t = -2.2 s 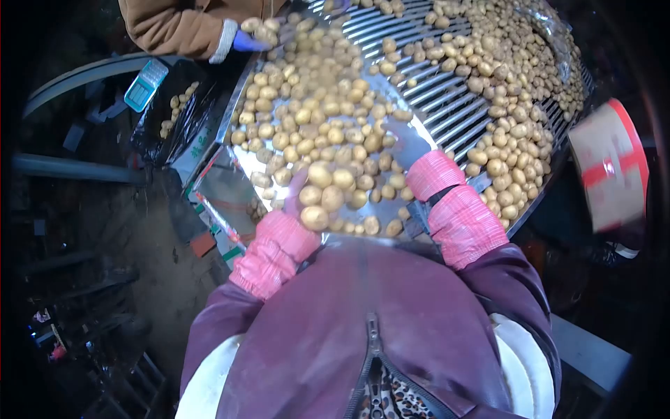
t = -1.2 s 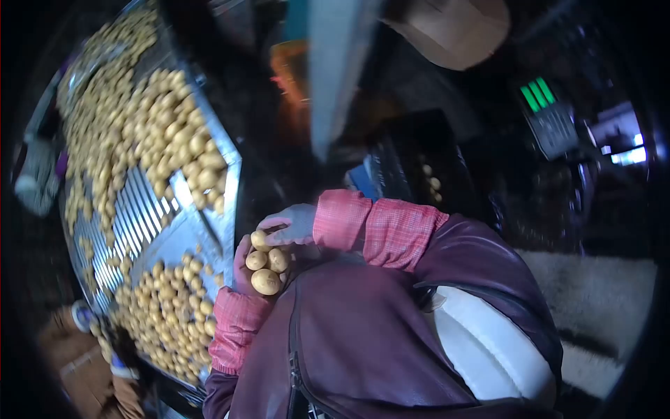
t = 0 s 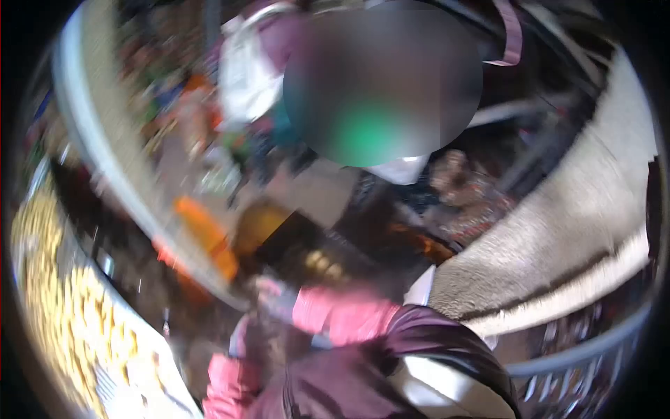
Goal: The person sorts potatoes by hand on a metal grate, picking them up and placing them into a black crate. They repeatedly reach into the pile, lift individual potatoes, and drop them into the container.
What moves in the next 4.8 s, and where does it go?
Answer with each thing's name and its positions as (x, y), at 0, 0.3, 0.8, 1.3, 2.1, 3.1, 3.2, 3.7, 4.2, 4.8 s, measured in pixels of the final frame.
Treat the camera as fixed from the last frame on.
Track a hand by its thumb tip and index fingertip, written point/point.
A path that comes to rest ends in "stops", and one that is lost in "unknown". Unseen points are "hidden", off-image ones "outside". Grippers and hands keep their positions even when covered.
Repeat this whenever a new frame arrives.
left hand: (251, 316)/(267, 313) (218, 385)/(220, 376) outside outside/(175, 412) outside outside outside outside outside outside
right hand: (262, 294)/(259, 286) (201, 343)/(190, 338) (177, 418)/(167, 418) (173, 416)/(167, 416) (176, 412)/(168, 413) (177, 412)/(169, 413) (178, 415)/(170, 416) outside/(160, 415) (129, 389)/(119, 383) outside

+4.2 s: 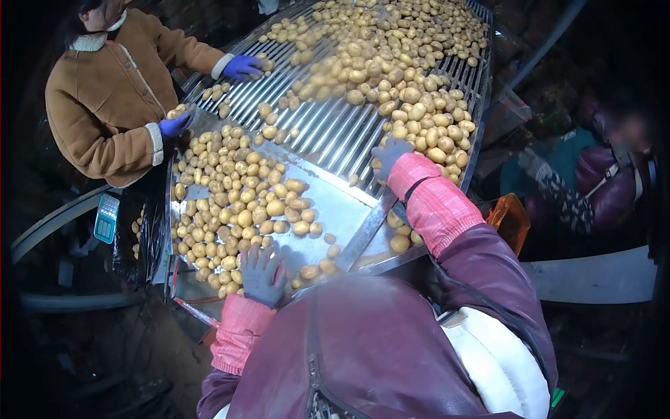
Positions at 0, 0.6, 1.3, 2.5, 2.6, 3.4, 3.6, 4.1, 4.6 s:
handful of yellow potatoes: hidden (290, 236) (285, 232) (266, 230) (266, 226) (280, 225) (281, 224) (283, 237) (281, 262)
pair of large potatoes: hidden hidden hidden hidden hidden hidden (328, 96) (324, 179) hidden
left hand: (282, 268)/(280, 255) (290, 212)/(307, 211) (280, 206)/(301, 212) (245, 204)/(281, 194) (241, 201)/(277, 188) (262, 202)/(284, 196) (264, 200)/(288, 194) (258, 211)/(296, 205) (267, 235)/(294, 225)
right hand: (377, 174)/(377, 156) (329, 186)/(323, 156) (356, 127)/(363, 112) (297, 165)/(292, 146) (288, 188)/(278, 169) (340, 86)/(332, 68) (332, 104)/(327, 89) (329, 160)/(317, 160) (286, 260)/(274, 232)

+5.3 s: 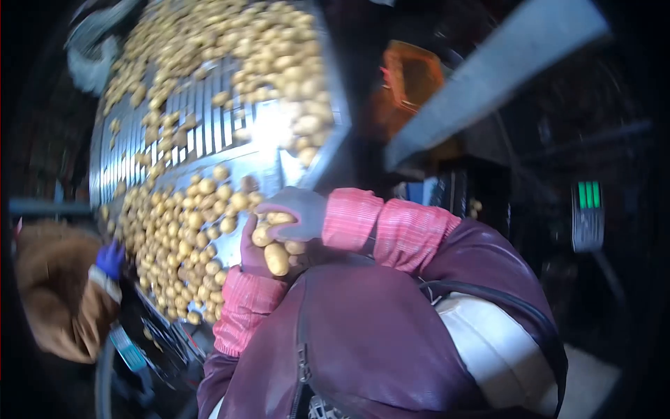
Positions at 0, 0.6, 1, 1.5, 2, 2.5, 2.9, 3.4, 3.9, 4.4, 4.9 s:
handful of yellow potatoes: (276, 240) (465, 201) (494, 207) hidden hidden hidden hidden hidden hidden hidden hidden
single brownish potato: hidden hidden hidden hidden hidden (374, 150) (460, 179) hidden hidden hidden hidden
left hand: (250, 214)/(283, 206) (471, 174)/(485, 193) (488, 189)/(489, 198) (323, 224)/(311, 206) (288, 250)/(272, 231) (292, 241)/(278, 234) (282, 240)/(266, 240) (289, 237)/(276, 238) (293, 235)/(285, 233) (283, 248)/(275, 245) (238, 289)/(231, 284)
right hand: (272, 237)/(262, 211) (450, 198)/(457, 180) (489, 216)/(478, 212) (373, 156)/(367, 150) (242, 195)/(241, 185) (381, 139)/(369, 136) (467, 169)/(462, 168) (498, 71)/(495, 69) (458, 154)/(452, 149) (262, 211)/(242, 199) (217, 201)/(205, 195)

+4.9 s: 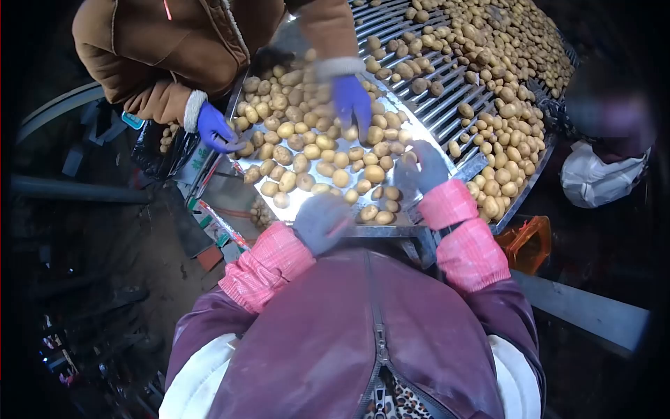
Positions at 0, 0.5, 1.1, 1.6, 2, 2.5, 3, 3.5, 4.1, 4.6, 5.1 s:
handful of yellow potatoes: hidden hidden (335, 197) (335, 191) (336, 186) (334, 191) (334, 182) (320, 184) (334, 186) (350, 185) (309, 197)
left hand: (348, 222)/(348, 212) (343, 212)/(347, 206) (335, 180)/(349, 178) (344, 159)/(359, 162) (348, 146)/(362, 153) (347, 140)/(359, 135) (331, 140)/(354, 147) (312, 145)/(346, 145) (333, 148)/(365, 158) (353, 145)/(382, 148) (296, 167)/(327, 155)
right hand: (408, 159)/(408, 144) (367, 141)/(370, 124) (386, 154)/(387, 130) (411, 71)/(418, 55) (396, 97)/(392, 76) (379, 111)/(374, 86) (397, 100)/(391, 94) (396, 124)/(388, 110) (437, 128)/(440, 110) (423, 117)/(412, 119) (417, 147)/(411, 128)

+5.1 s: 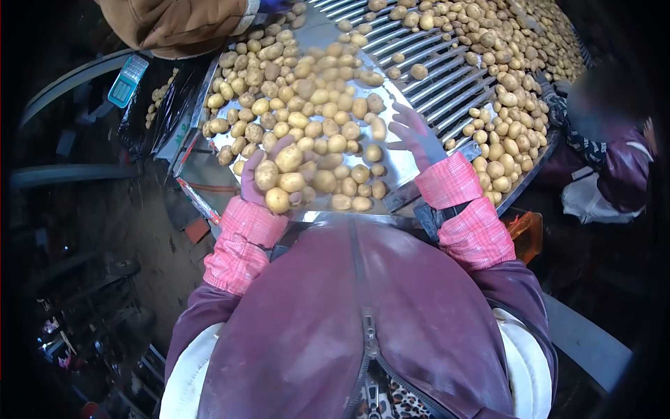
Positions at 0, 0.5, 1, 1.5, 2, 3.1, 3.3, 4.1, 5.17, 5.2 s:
handful of yellow potatoes: (280, 178) (236, 212) (238, 210) (248, 206) (273, 191) (443, 348) (442, 352) hidden hidden hidden
left hand: (257, 150)/(293, 136) (205, 197)/(229, 173) (202, 201)/(230, 176) (211, 189)/(241, 169) (256, 162)/(294, 158) (488, 369)/(474, 369) (488, 354)/(477, 357) (369, 208)/(371, 193) (294, 158)/(295, 147) (294, 157)/(296, 147)
right hand: (396, 130)/(393, 109) (356, 192)/(355, 143) (319, 167)/(320, 120) (305, 193)/(286, 177) (379, 157)/(379, 134) (460, 366)/(463, 360) (449, 364)/(447, 359) (430, 193)/(439, 173) (355, 151)/(354, 131) (354, 150)/(353, 130)

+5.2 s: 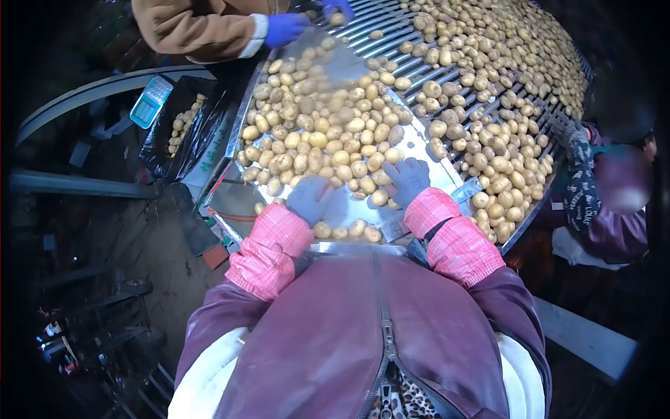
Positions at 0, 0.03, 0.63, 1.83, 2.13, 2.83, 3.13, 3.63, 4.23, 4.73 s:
handful of oblong potatoes: hidden hidden (345, 216) (254, 288) (251, 280) (252, 275) (250, 280) (251, 280) (251, 264) (256, 247)
left hand: (332, 193)/(333, 183) (333, 192)/(333, 183) (354, 208)/(364, 191) (237, 278)/(246, 262) (235, 268)/(244, 253) (235, 263)/(245, 248) (233, 268)/(243, 252) (233, 269)/(242, 252) (229, 254)/(248, 235) (229, 237)/(247, 224)
right hand: (387, 187)/(387, 168) (386, 186)/(386, 167) (394, 166)/(386, 146) (295, 180)/(290, 152) (300, 225)/(277, 200) (353, 221)/(336, 171) (301, 203)/(287, 172) (253, 110)/(249, 87) (276, 167)/(270, 143) (304, 100)/(304, 84)

